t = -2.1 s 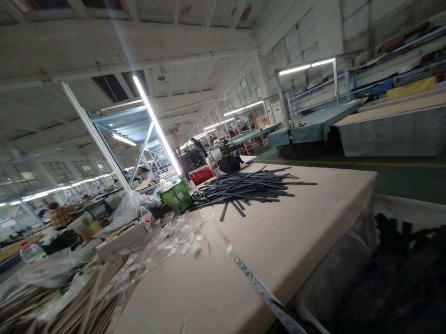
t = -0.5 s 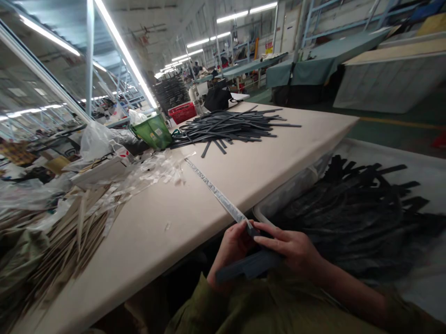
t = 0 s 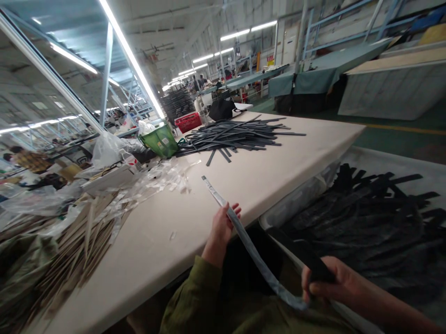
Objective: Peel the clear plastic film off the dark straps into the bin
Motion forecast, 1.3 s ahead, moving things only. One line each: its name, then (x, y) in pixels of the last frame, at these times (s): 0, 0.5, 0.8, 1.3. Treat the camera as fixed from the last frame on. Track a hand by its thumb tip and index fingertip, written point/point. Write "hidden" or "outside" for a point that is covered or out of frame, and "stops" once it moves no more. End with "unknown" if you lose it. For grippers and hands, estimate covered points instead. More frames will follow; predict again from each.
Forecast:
dark strap in clear film: (256, 260) (274, 313) (287, 316) (322, 267)
dark strap: (301, 252) (322, 193) (326, 181) (361, 192)
dark strap: (315, 263) (334, 210) (338, 198) (389, 216)
left hand: (227, 201)/(230, 203) (267, 230)/(270, 226) (282, 260)/(287, 258) (318, 281)/(318, 287)
right hand: (304, 282)/(303, 289) (315, 227)/(306, 234) (317, 212)/(305, 217) (351, 226)/(332, 229)

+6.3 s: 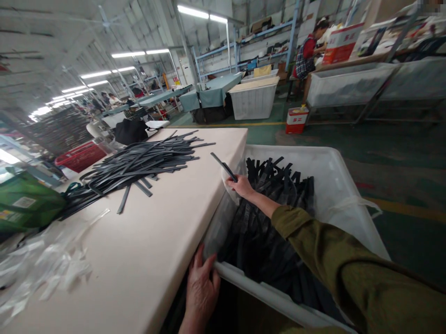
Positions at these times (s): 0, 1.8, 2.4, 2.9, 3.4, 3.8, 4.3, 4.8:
dark strap: (224, 167) (222, 203) (204, 187) (169, 205) (165, 209) (139, 261) (111, 269) (117, 240)
dark strap: hidden (231, 205) (212, 193) (177, 211) (175, 212) (152, 261) (126, 261) (127, 237)
clear plastic film sleeve: hidden hidden hidden (57, 276) (76, 277) (110, 291) (150, 294) (132, 285)
left hand: (211, 270)/(217, 257) (210, 263)/(211, 247) (193, 289)/(197, 278) (75, 277)/(74, 277) (88, 276)/(99, 276) (134, 316)/(128, 303) (154, 312)/(154, 301) (137, 325)/(149, 308)
right hand: (224, 181)/(226, 181) (228, 210)/(231, 209) (203, 205)/(199, 212) (172, 220)/(174, 223) (169, 220)/(172, 224) (139, 284)/(152, 290) (124, 287)/(132, 285) (125, 255)/(129, 258)

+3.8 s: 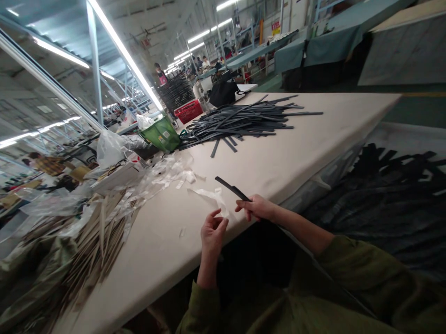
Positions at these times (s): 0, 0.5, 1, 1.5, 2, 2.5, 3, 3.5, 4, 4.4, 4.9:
dark strap: (233, 190) (221, 185) (226, 170) (229, 165) (246, 177) (276, 217) (264, 230) (276, 241) (277, 241) (270, 239) (269, 233)
dark strap: (242, 195) (229, 185) (231, 171) (242, 176) (253, 182) (291, 227) (278, 238) (313, 257) (332, 269) (330, 272) (337, 274)
clear plastic film sleeve: (215, 198) (239, 213) (231, 201) (240, 206) (202, 180) (207, 178) (216, 197) (216, 203) (216, 199) (221, 199) (231, 204)
left hand: (228, 218)/(221, 211) (240, 224)/(238, 219) (234, 222)/(236, 220) (260, 247)/(257, 240) (203, 183)/(204, 187) (225, 186)/(228, 188) (239, 205)/(241, 207) (249, 217)/(250, 220) (271, 233)/(275, 235) (272, 234)/(278, 237) (287, 241)/(293, 245)
right hand: (234, 203)/(236, 213) (227, 199)/(230, 200) (228, 181)/(231, 184) (230, 177)/(231, 179) (243, 180)/(243, 198) (284, 227)/(279, 241) (271, 239)/(275, 253) (297, 262)/(307, 278) (310, 268)/(316, 287) (308, 271)/(316, 290) (314, 271)/(320, 292)

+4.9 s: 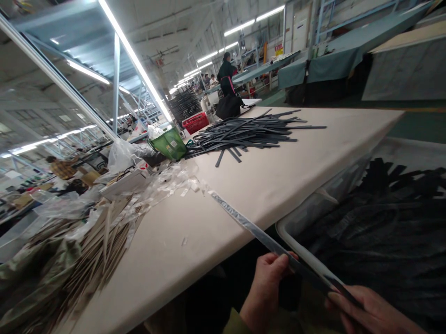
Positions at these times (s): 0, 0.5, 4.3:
dark strap: (272, 246) (269, 236) (398, 293)
dark strap: (345, 294) (338, 294) outside
clear plastic film sleeve: (233, 213) (245, 213) (383, 304)
left hand: (291, 255)/(297, 259) (287, 248)/(294, 251) (359, 316)/(350, 297)
right hand: (320, 288)/(327, 315) (314, 290)/(325, 314) outside/(440, 252)

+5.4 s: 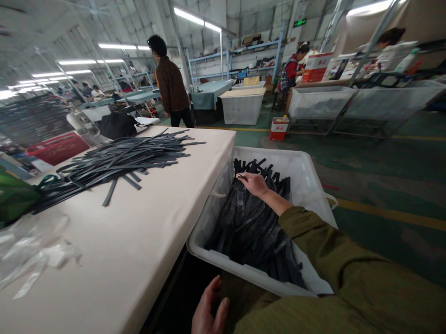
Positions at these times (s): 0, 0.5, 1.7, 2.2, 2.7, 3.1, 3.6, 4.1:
dark strap: (245, 177) (258, 160) (182, 271) (191, 262) (198, 254) (192, 252) (188, 285) (183, 282)
clear plastic film sleeve: hidden hidden hidden (29, 253) (45, 253) (90, 282) (70, 297) (81, 294)
left hand: (224, 297)/(219, 279) (225, 297)/(222, 281) (179, 280)/(185, 271) (86, 239)/(82, 248) (88, 248)/(91, 249) (144, 283)/(146, 281) (140, 277)/(140, 288) (144, 278)/(149, 283)
right hand: (237, 178)/(238, 176) (250, 161)/(251, 162) (168, 287)/(176, 302) unknown

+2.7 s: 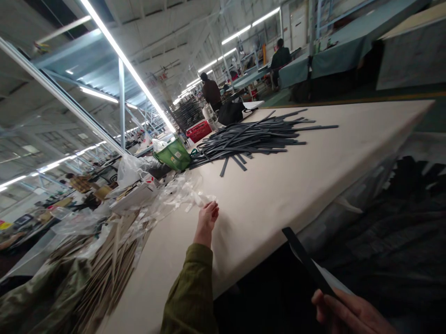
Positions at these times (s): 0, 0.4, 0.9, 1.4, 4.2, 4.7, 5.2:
dark strap: (310, 266) (306, 260) (297, 290) (290, 281) (266, 269) (243, 281) outside
clear plastic film sleeve: (199, 196) (218, 226) (212, 229) (217, 232) (236, 252) (219, 263) (314, 254)
left hand: (214, 202)/(216, 204) (250, 251)/(250, 251) (250, 246)/(248, 253) (254, 250)/(256, 255) (298, 290)/(309, 289) unknown
right hand: (320, 290)/(310, 306) (323, 292)/(308, 291) (315, 311)/outside (304, 296)/(314, 317) unknown

